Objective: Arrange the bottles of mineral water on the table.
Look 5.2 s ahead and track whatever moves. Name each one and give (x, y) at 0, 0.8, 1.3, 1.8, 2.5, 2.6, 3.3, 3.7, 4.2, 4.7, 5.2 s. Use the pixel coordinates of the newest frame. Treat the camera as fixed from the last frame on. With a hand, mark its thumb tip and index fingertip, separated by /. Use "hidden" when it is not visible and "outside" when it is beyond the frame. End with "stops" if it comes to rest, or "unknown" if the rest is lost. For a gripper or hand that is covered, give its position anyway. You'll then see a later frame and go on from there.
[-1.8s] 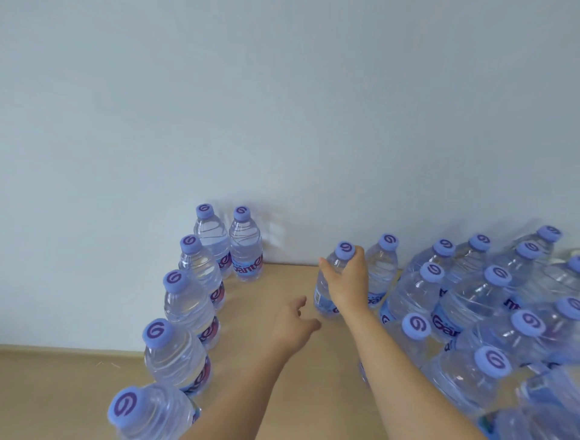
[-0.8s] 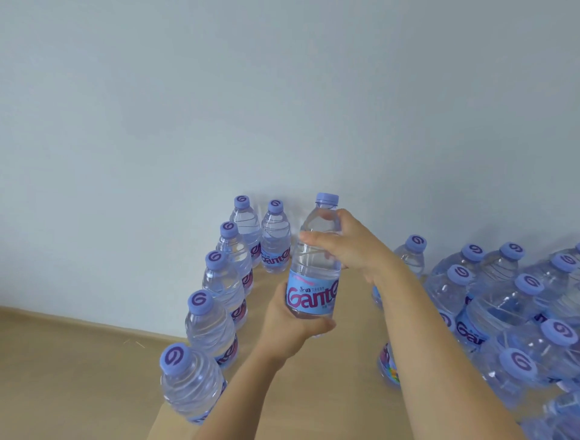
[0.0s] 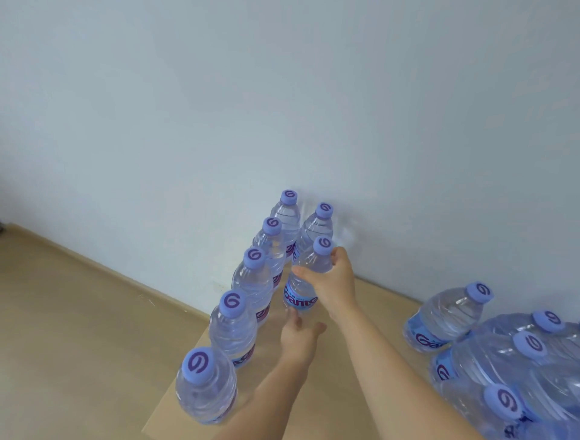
clear water bottle with blue cap: (308, 277) (308, 257) stops
clear water bottle with blue cap: (471, 404) (471, 404) (480, 424) (458, 382) (404, 331) (396, 319) (313, 301) (292, 295) (293, 297) (301, 297) (301, 297)
clear water bottle with blue cap: (444, 318) (444, 318) (444, 318) (444, 318) (444, 318) (444, 318) (444, 318) (444, 318) (444, 318) (444, 318) (440, 304)
left hand: (322, 327)/(293, 306) (364, 356)/(358, 323) outside/(445, 419) outside/(410, 379) (380, 425)/(373, 368) (388, 402)/(364, 348) (315, 360)/(288, 323) (305, 350)/(294, 314) (308, 352)/(293, 321) (372, 387)/(341, 347) (392, 376)/(355, 310)
right hand: (290, 267)/(317, 255) (326, 281)/(343, 261) (451, 368)/(480, 377) (474, 315)/(484, 345) (406, 301)/(404, 284) (390, 265)/(397, 258) (292, 278)/(324, 271) (269, 278)/(305, 273) (268, 279)/(309, 261) (443, 287)/(486, 279) (451, 261)/(473, 277)

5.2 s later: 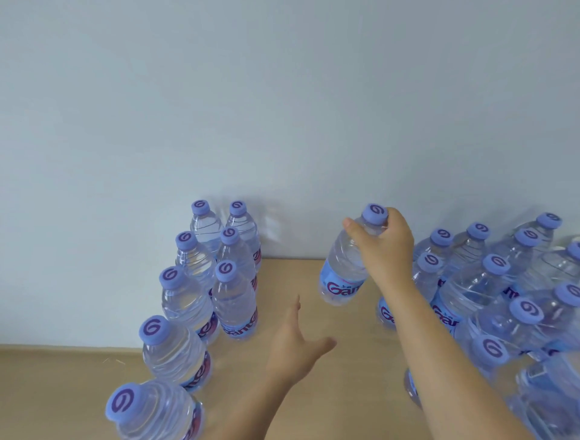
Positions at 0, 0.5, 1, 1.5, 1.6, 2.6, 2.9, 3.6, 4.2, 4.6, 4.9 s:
clear water bottle with blue cap: (351, 257) (311, 286) (276, 319) (229, 346) (226, 346) (225, 339) stops
clear water bottle with blue cap: (417, 283) (417, 283) (417, 283) (417, 283) (417, 283) (417, 283) (408, 293) (342, 333) (273, 370) (225, 404) (206, 410)
left hand: (336, 335)/(294, 289) (336, 358)/(320, 323) (307, 387)/(287, 353) (248, 394)/(235, 358) (245, 392)/(234, 357) (336, 362)/(312, 338) (370, 344)/(343, 319) (369, 410)/(346, 370) outside/(262, 408) outside/(238, 433) outside
right hand: (347, 216)/(367, 223) (288, 240)/(299, 241) (244, 293)/(252, 274) (202, 346)/(229, 316) (198, 346)/(226, 314) (390, 258)/(409, 243) (407, 262)/(436, 245) (326, 284)/(343, 274) (243, 341)/(259, 348) (195, 406)/(221, 377) (177, 413)/(194, 382)

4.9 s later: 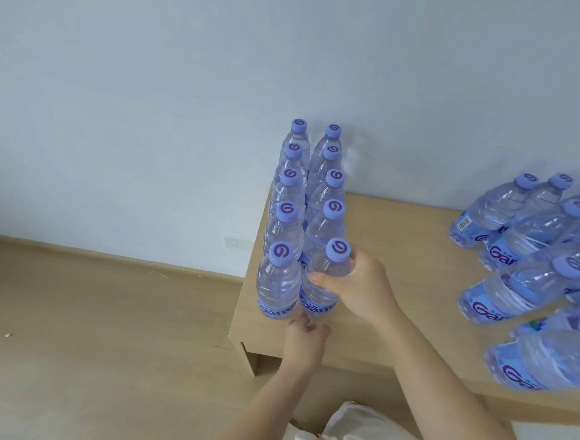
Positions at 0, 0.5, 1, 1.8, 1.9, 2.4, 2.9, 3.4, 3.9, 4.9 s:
clear water bottle with blue cap: (579, 356) (579, 356) (579, 356) (531, 331) (526, 317) (464, 290) (411, 253) (368, 192) (355, 169) (354, 163)
left hand: (324, 332)/(324, 324) (335, 333)/(322, 316) (478, 370)/(449, 331) (517, 403)/(494, 352) (511, 394)/(496, 353) (479, 365)/(463, 342) (406, 310)/(371, 278) (380, 240)/(355, 221) (367, 216)/(342, 201) (483, 277)/(486, 263)
right hand: (307, 275)/(322, 254) (310, 278)/(330, 249) (525, 294)/(537, 291) outside (574, 252)/(572, 263) (485, 245)/(464, 239) (404, 245)/(413, 228) (359, 188)/(373, 173) (346, 167)/(366, 154) (530, 223)/(537, 212)

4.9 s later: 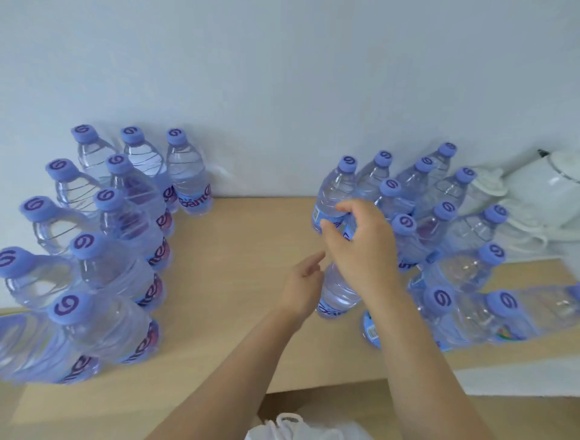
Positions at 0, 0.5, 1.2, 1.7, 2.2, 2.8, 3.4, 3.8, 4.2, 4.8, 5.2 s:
clear water bottle with blue cap: (340, 286) (346, 290) (235, 260) (192, 221) (170, 204) (175, 199) (178, 191) stops
clear water bottle with blue cap: (334, 192) (334, 192) (334, 192) (334, 192) (334, 192) (334, 192) (334, 192) (328, 200) (280, 203) (209, 227) (188, 241)
left hand: (317, 275)/(326, 256) (307, 317)/(300, 273) (245, 349)/(259, 305) (221, 276)/(206, 251) (215, 247)/(196, 235) (214, 248)/(192, 235) (292, 240)/(282, 219) (296, 241)/(287, 219) (290, 259)/(268, 222) (231, 300)/(213, 267) (212, 300)/(192, 275)
right hand: (322, 218)/(332, 204) (345, 241)/(363, 250) (212, 211)/(232, 202) (182, 218)/(194, 191) (168, 210)/(172, 181) (163, 209)/(183, 170) (319, 169)/(354, 152) (324, 176)/(344, 171) (269, 156)/(293, 147) (168, 196)/(199, 171) (159, 223)/(173, 194)

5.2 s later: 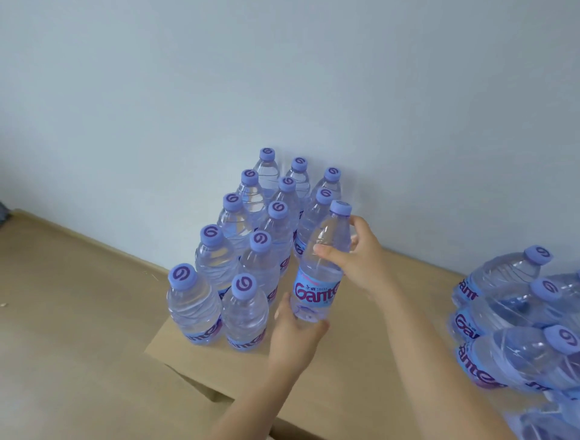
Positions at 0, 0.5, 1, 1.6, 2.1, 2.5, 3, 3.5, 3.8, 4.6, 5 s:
clear water bottle with blue cap: (324, 265) (306, 257) (308, 253) (312, 247) stops
clear water bottle with blue cap: (512, 357) (512, 357) (512, 357) (512, 357) (492, 353) (453, 315) (379, 285) (330, 289) (306, 294) (297, 285) (301, 283)
left hand: (327, 325)/(313, 295) (303, 309)/(298, 281) (303, 305)/(299, 274) (410, 346)/(393, 313) (456, 371)/(438, 327) (449, 388)/(430, 339) (388, 348)/(349, 297) (337, 354)/(321, 325) (311, 349)/(300, 319) (321, 346)/(304, 321) outside/(465, 420)
right hand: (313, 243)/(333, 224) (293, 259)/(318, 240) (292, 259)/(318, 235) (469, 293)/(485, 280) (523, 323)/(540, 326) (510, 274)/(518, 274) (380, 261)/(385, 252) (319, 275)/(326, 260) (289, 293)/(314, 268) (290, 296)/(318, 263) (525, 365)/(519, 360)

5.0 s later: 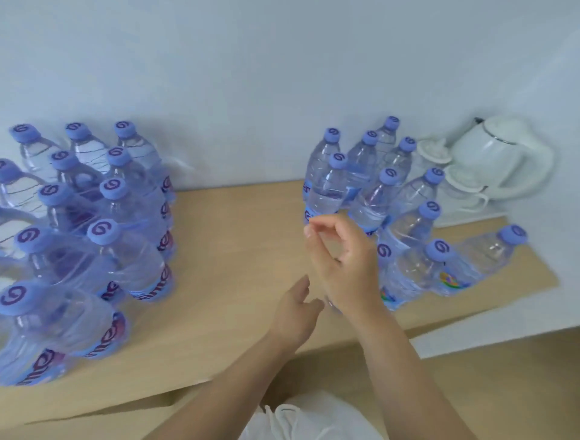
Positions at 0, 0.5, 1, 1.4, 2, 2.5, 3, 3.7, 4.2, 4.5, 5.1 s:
clear water bottle with blue cap: (373, 268) (356, 280) (246, 284) (170, 302) (123, 311) (135, 307) stops
clear water bottle with blue cap: (412, 274) (412, 274) (412, 274) (412, 274) (412, 274) (412, 274) (412, 274) (389, 277) (319, 225) (277, 210) (260, 183)
left hand: (324, 301)/(322, 287) (343, 327)/(317, 280) (259, 355)/(264, 332) (195, 364)/(191, 335) (149, 357)/(148, 334) (156, 363)/(153, 341) (264, 342)/(261, 315) (385, 309)/(370, 276) (334, 284)/(341, 264) (284, 257)/(267, 231) (271, 217)/(238, 194)
right hand: (307, 225)/(307, 224) (356, 234)/(362, 227) (223, 222)/(248, 235) (120, 277)/(151, 247) (87, 324)/(109, 278) (91, 324)/(128, 276) (234, 279)/(257, 258) (391, 250)/(419, 242) (336, 179)/(338, 169) (265, 158)/(274, 159) (227, 136)/(237, 136)

